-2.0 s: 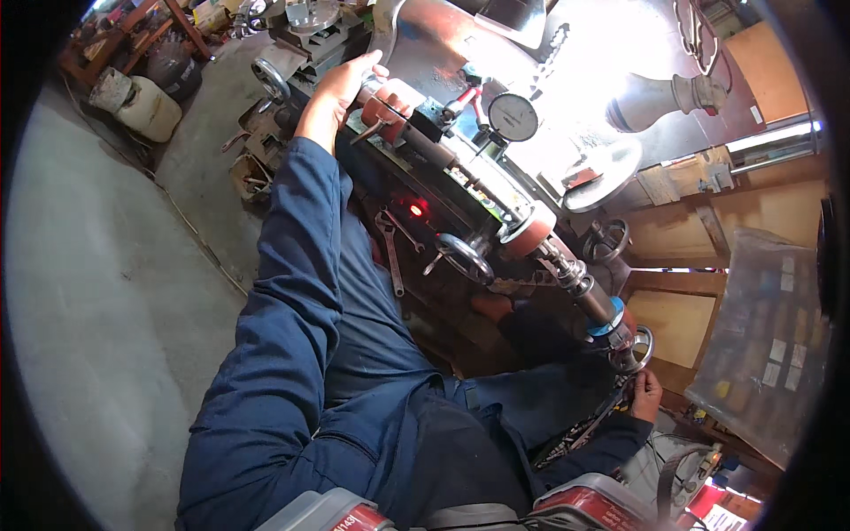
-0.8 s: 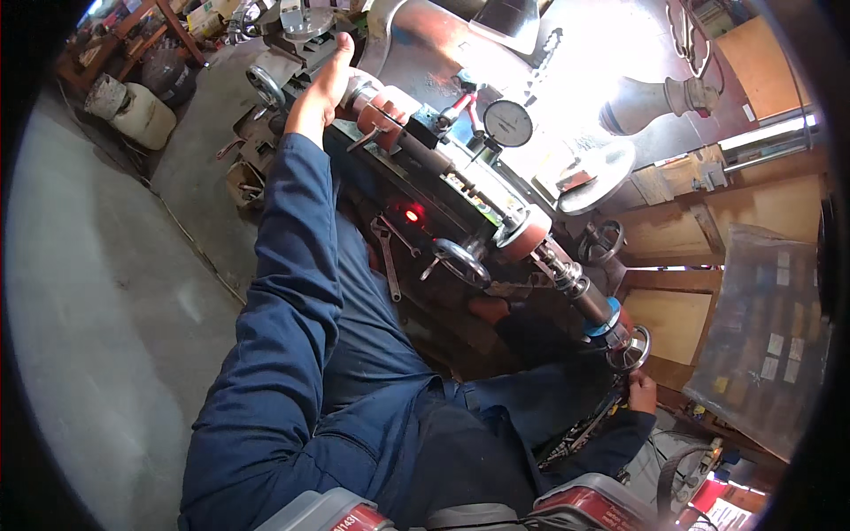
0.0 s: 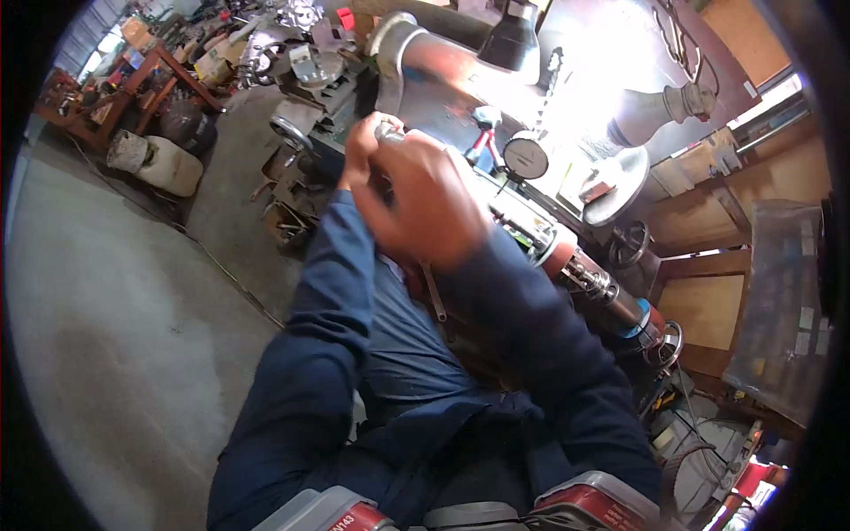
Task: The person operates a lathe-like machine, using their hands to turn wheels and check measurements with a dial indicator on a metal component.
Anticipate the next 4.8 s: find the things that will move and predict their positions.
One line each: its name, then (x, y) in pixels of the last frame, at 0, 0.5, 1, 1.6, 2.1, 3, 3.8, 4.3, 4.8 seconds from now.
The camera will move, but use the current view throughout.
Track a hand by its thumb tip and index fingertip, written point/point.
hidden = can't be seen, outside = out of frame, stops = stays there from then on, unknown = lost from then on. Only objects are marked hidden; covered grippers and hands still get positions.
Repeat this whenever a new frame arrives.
round knurled metal knob: (386, 133) hidden hidden (421, 141) (421, 141) (421, 141) (411, 138) (401, 138) (399, 136)
left hand: (386, 120)/(401, 118) (378, 120)/(412, 126) (405, 120)/(428, 129) (388, 146)/(382, 140) (493, 209)/(496, 189) (488, 197)/(482, 180) (402, 128)/(420, 113) (394, 115)/(404, 124) (378, 124)/(386, 127)
right hand: (383, 168)/(397, 158) (396, 155)/(407, 152) (416, 134)/(437, 132) (479, 244)/(496, 220) (516, 234)/(532, 225) (515, 237)/(530, 229) (696, 359)/(703, 348) (669, 382)/(668, 375) (692, 362)/(685, 359)

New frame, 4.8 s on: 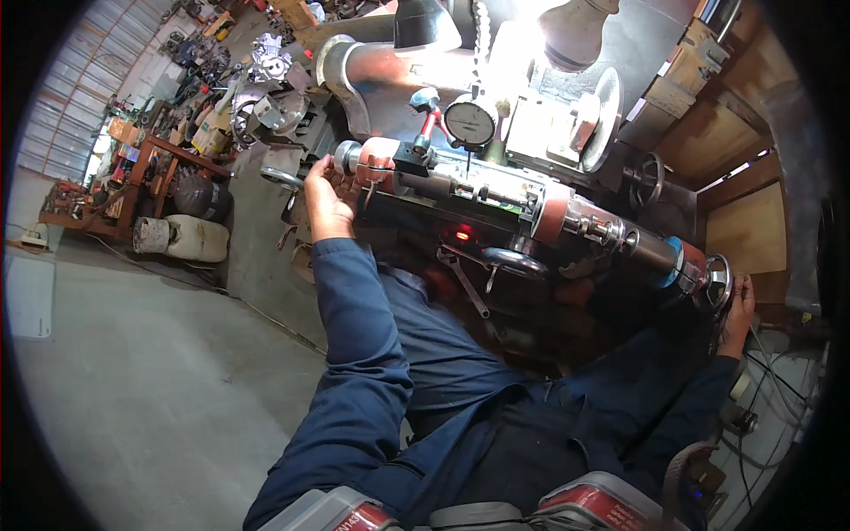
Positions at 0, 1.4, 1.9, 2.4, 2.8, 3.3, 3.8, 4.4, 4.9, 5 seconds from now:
steel camshaft workpiece: (491, 196) (485, 196) (485, 195) (474, 191) (475, 191) (479, 195) stops
left hand: (322, 156)/(334, 155) (349, 132)/(365, 146) (335, 151)/(353, 144) (452, 190)/(436, 157) (454, 187)/(432, 160) (343, 150)/(335, 133) (355, 143)/(366, 137) (337, 141)/(356, 142) (326, 140)/(351, 145) (325, 139)/(349, 142)
right hand: (741, 277)/(733, 275) (731, 214)/(740, 207) (495, 207)/(508, 180) (485, 208)/(498, 182) (490, 206)/(501, 189) (492, 208)/(497, 160) (744, 273)/(755, 253) (735, 271)/(731, 265) (711, 299)/(712, 293) (710, 308)/(710, 304)

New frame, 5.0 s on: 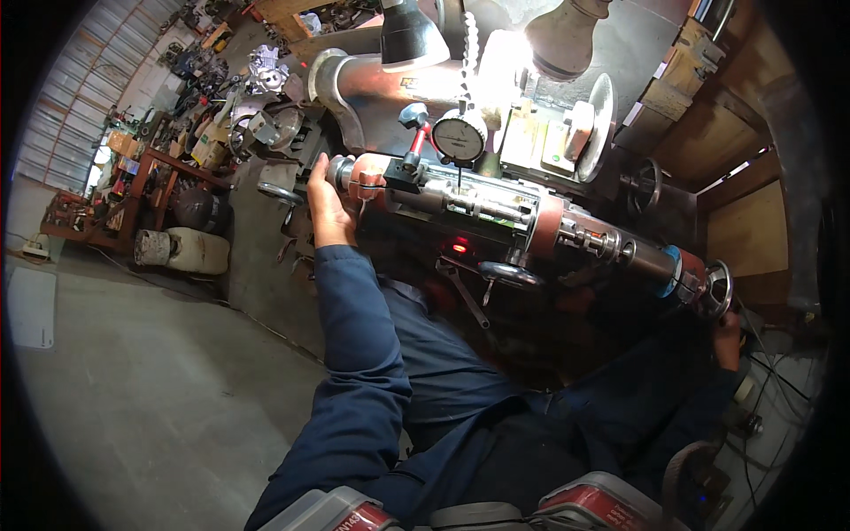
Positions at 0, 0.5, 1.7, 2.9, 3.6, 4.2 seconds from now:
left hand: (322, 153)/(346, 156) (324, 150)/(344, 152) (342, 131)/(369, 159) (448, 201)/(435, 173) (392, 184)/(371, 161) (348, 155)/(367, 152)
right hand: (713, 314)/(713, 311) (740, 301)/(735, 295) (719, 314)/(718, 308) (477, 222)/(496, 207) (477, 221)/(498, 206) (659, 248)/(674, 220)

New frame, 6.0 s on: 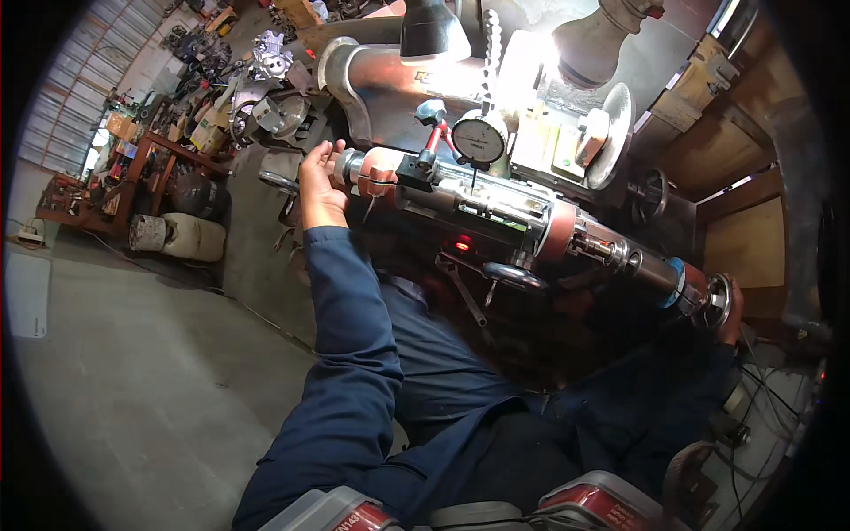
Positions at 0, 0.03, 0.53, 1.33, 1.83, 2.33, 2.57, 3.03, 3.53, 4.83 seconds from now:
left hand: (325, 141)/(330, 143) (324, 141)/(329, 144) (329, 136)/(335, 141) (362, 144)/(364, 153) (338, 155)/(343, 145) (456, 204)/(455, 181) (456, 201)/(455, 183) (457, 196)/(455, 185) (416, 195)/(404, 178) (318, 156)/(329, 158)
right hand: (723, 285)/(721, 279) (717, 288)/(716, 280) (707, 319)/(703, 313) (726, 245)/(730, 235) (507, 225)/(518, 205) (508, 224)/(518, 213) stops

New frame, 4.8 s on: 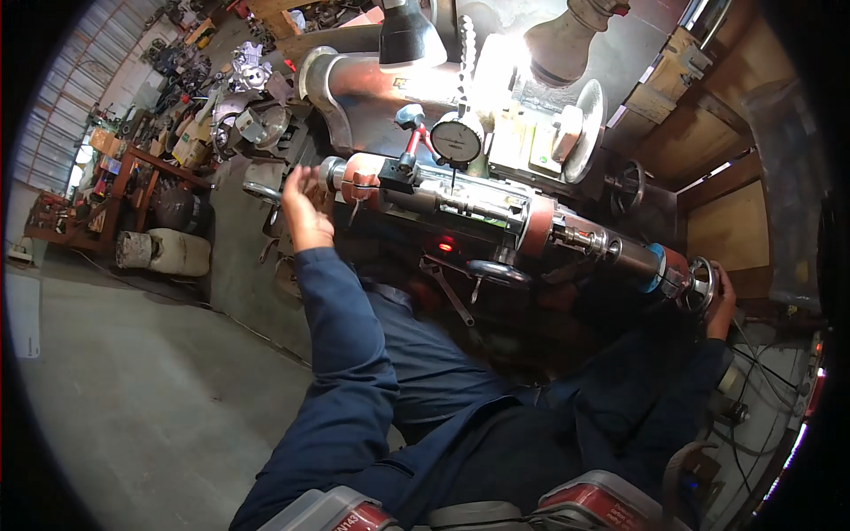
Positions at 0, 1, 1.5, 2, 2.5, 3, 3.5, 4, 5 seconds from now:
left hand: (297, 166)/(308, 168) (308, 155)/(319, 156) (307, 123)/(334, 156) (338, 154)/(340, 160) (322, 171)/(317, 154) (435, 204)/(432, 182) (410, 200)/(397, 180) (324, 149)/(345, 162) (288, 164)/(296, 165)
right hand: (712, 274)/(710, 261) (711, 307)/(711, 301) (714, 265)/(707, 261) (730, 251)/(735, 240) (472, 223)/(489, 204) (470, 223)/(485, 209) (470, 223)/(485, 209) (474, 219)/(484, 196) (694, 282)/(700, 272)

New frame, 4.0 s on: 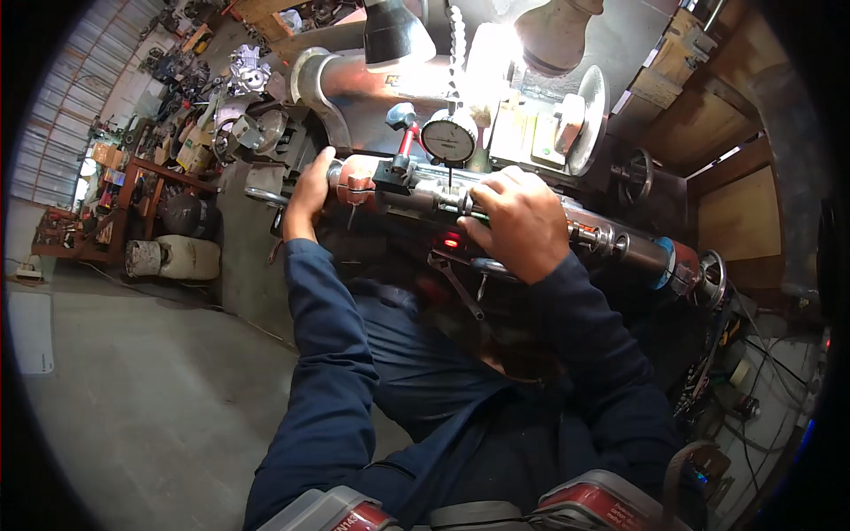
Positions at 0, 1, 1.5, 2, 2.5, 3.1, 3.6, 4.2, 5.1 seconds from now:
steel camshaft workpiece: (458, 204) (474, 199) (478, 199) (481, 199) (481, 200) (481, 201) (483, 203) (461, 205) (458, 201)
left hand: (321, 152)/(343, 162) (287, 168)/(294, 169) (299, 168)/(302, 167) (302, 168)/(307, 166) (304, 165)/(310, 161) (305, 163)/(313, 159) (304, 128)/(339, 158) (325, 162)/(338, 164) (434, 200)/(418, 171)
right hand: (474, 218)/(483, 194) (705, 273)/(711, 262) (703, 297)/(701, 288) (730, 271)/(725, 266) (710, 263)/(705, 260) (707, 305)/(705, 296) (734, 257)/(735, 249) (469, 222)/(477, 184) (474, 221)/(482, 200)

